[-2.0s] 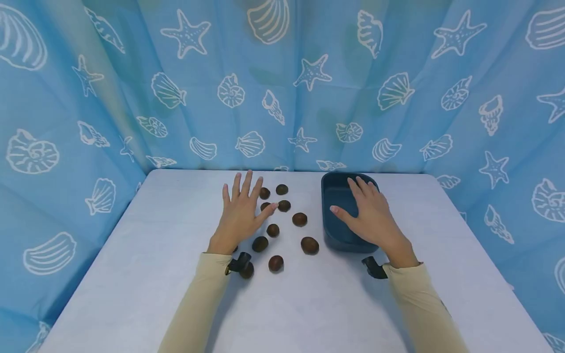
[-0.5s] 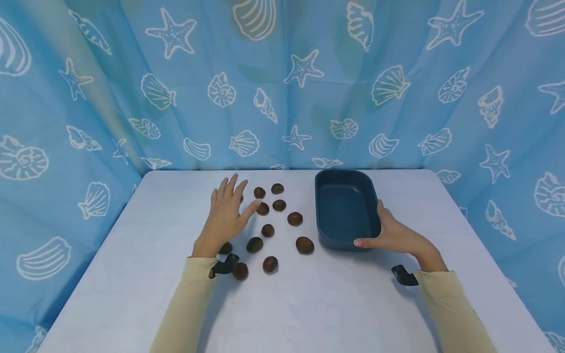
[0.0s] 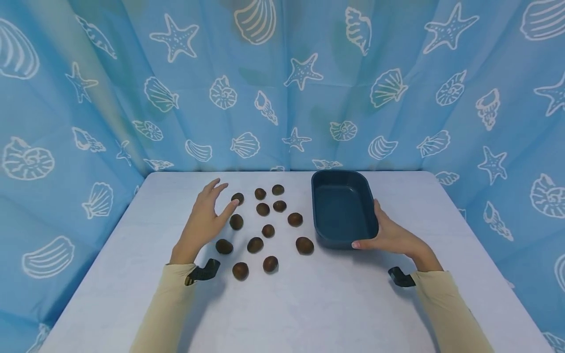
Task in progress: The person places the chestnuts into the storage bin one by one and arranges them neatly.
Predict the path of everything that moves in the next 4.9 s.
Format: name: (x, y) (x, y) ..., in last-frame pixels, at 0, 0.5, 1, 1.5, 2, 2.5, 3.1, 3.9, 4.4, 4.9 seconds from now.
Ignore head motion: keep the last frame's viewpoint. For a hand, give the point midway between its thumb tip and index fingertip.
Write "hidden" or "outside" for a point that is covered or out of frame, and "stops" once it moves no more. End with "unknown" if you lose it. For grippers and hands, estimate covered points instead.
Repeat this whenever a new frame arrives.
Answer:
brown chestnut: (224, 247) (224, 247) (224, 247) (224, 247) (224, 246) (227, 245) (238, 234) (268, 216) (298, 208) (328, 205)
left hand: (239, 192) (222, 208) (224, 226) (227, 238) (231, 242) (233, 243) (244, 232) (273, 216) (299, 206) (329, 205)

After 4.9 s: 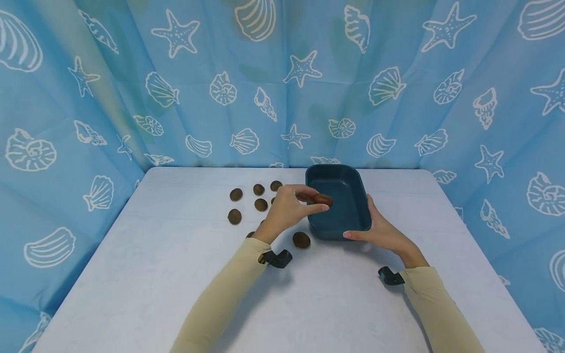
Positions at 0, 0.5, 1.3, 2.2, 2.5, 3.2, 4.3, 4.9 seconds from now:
brown chestnut: (324, 200) (340, 204) (348, 218) (346, 225) (346, 225) stops
left hand: (326, 200) (343, 204) (350, 217) (349, 225) (349, 226) (348, 224) (290, 199) (276, 208)

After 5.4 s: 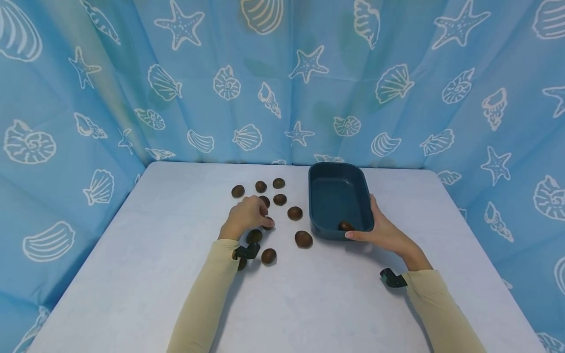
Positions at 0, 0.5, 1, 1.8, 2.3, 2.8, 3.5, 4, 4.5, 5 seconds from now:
brown chestnut: (268, 223) (269, 222) (273, 212) (289, 202) (308, 204) (326, 209) (333, 218) (335, 221) (336, 225) (335, 227)
left hand: (275, 219) (276, 222) (280, 213) (294, 202) (313, 202) (330, 208) (338, 217) (339, 221) stops

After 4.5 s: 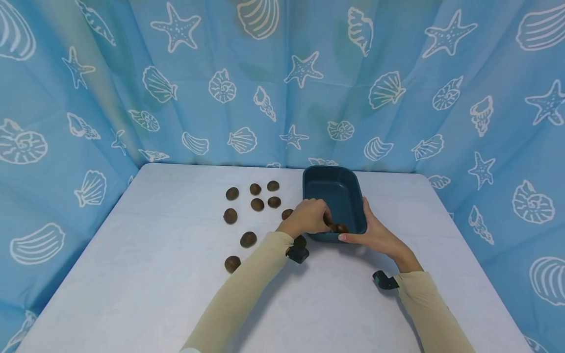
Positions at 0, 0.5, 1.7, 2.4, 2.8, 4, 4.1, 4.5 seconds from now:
brown chestnut: (230, 216) (230, 216) (230, 216) (230, 216) (230, 216) (234, 209) (235, 207) (244, 202)
left hand: (333, 227) (335, 227) (280, 191) (249, 190) (240, 203) (240, 208) (242, 206) (249, 202)

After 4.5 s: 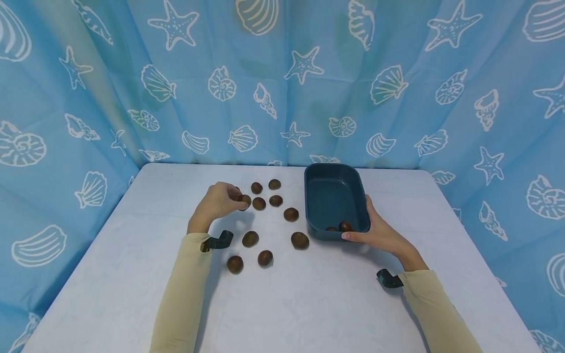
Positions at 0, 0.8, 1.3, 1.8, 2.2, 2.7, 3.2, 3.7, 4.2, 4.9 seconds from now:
brown chestnut: (245, 201) (271, 190) (297, 194) (313, 203) (321, 212) (322, 217) (322, 222) stops
left hand: (250, 201) (274, 190) (300, 193) (316, 202) (323, 211) (325, 216) (325, 221) (325, 223) (326, 224) (298, 186)

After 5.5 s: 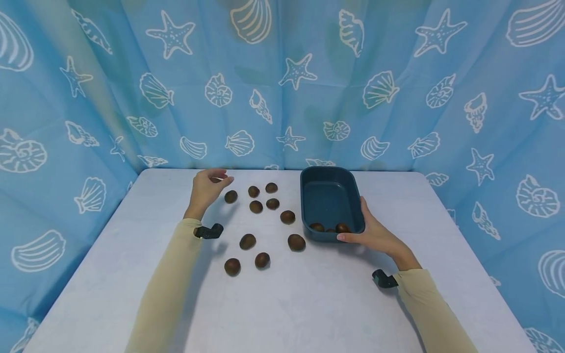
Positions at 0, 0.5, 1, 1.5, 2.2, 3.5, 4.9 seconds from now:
brown chestnut: (230, 196) (230, 196) (232, 195) (232, 194) (253, 186) (324, 195) (336, 214)
left hand: (237, 175) (234, 187) (237, 196) (236, 195) (258, 187) (324, 195) (338, 213)

